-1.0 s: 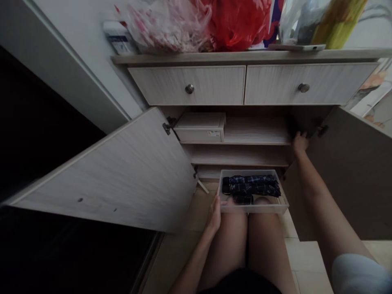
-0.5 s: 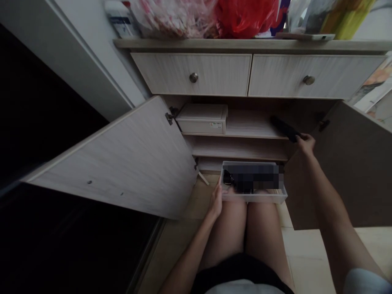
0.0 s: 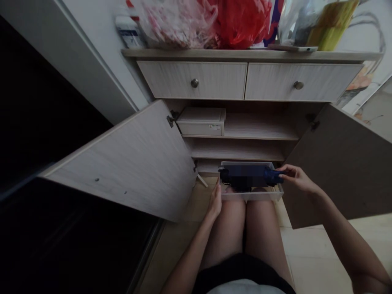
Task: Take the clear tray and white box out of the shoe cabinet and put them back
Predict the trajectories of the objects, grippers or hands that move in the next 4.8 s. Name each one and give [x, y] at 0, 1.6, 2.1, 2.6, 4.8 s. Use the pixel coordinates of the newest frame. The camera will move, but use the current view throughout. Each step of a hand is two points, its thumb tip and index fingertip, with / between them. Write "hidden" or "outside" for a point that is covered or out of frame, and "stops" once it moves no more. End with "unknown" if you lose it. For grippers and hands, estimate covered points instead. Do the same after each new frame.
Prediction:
white box: [202, 123] [202, 123] [209, 124] [220, 129] [239, 152]
navy folded umbrella: [257, 176] hidden [251, 189] [251, 189] hidden

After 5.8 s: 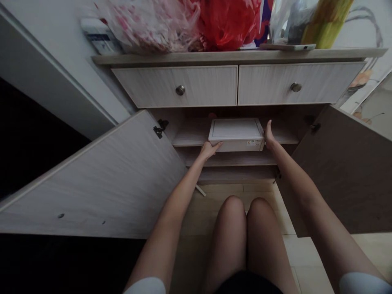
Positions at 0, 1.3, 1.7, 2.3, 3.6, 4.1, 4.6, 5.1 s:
white box: [236, 135] [236, 122] stops
wooden cabinet door: [110, 181] [110, 181] [110, 181] [110, 181] [110, 181] [119, 185] [165, 174] [191, 158]
wooden cabinet door: [343, 171] [343, 171] [343, 171] [343, 171] [343, 171] [342, 173] [325, 170] [293, 157]
left hand: [223, 144]/[219, 143] [217, 130]/[217, 133] [217, 127]/[217, 131] [217, 124]/[217, 128] unknown
right hand: [270, 118]/[256, 121] [256, 127]/[257, 127] [255, 124]/[256, 125] [254, 121]/[256, 123] unknown

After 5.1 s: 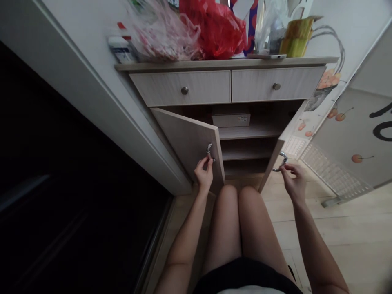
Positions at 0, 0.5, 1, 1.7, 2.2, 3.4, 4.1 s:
wooden cabinet door: [193, 149] [199, 145] [198, 143] stops
wooden cabinet door: [281, 147] [268, 142] [267, 138] stops
left hand: [211, 159]/[210, 157] [223, 145]/[222, 145] [226, 139]/[226, 137] [227, 134]/[228, 132] [227, 132]/[228, 132] [219, 146]/[220, 137] [229, 127]/[226, 124]
right hand: [283, 167]/[283, 169] [245, 142]/[247, 145] [238, 134]/[240, 137] [236, 130]/[238, 132] [235, 129]/[237, 130] [246, 144]/[246, 131] [235, 128]/[237, 125]

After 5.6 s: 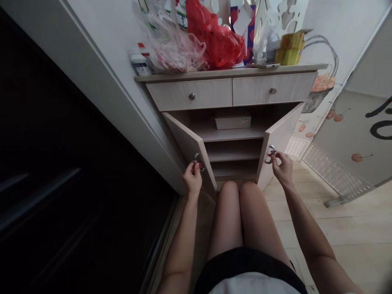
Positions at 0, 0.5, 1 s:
wooden cabinet door: [191, 154] [171, 167] [155, 165]
wooden cabinet door: [277, 145] [294, 154] [317, 158]
left hand: [197, 163]/[197, 162] [155, 180]/[154, 179] [132, 181]/[131, 185]
right hand: [272, 155]/[270, 154] [309, 168]/[307, 166] [346, 168]/[342, 168]

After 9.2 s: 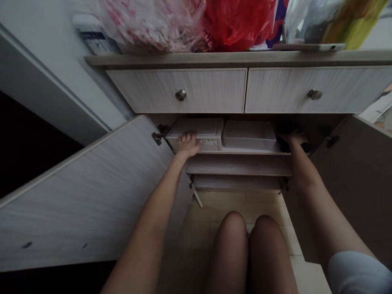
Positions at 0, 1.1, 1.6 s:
left hand: [201, 140]/[195, 133] [197, 142]/[192, 129] outside
right hand: [278, 133]/[296, 128] [323, 187]/[334, 165] unknown

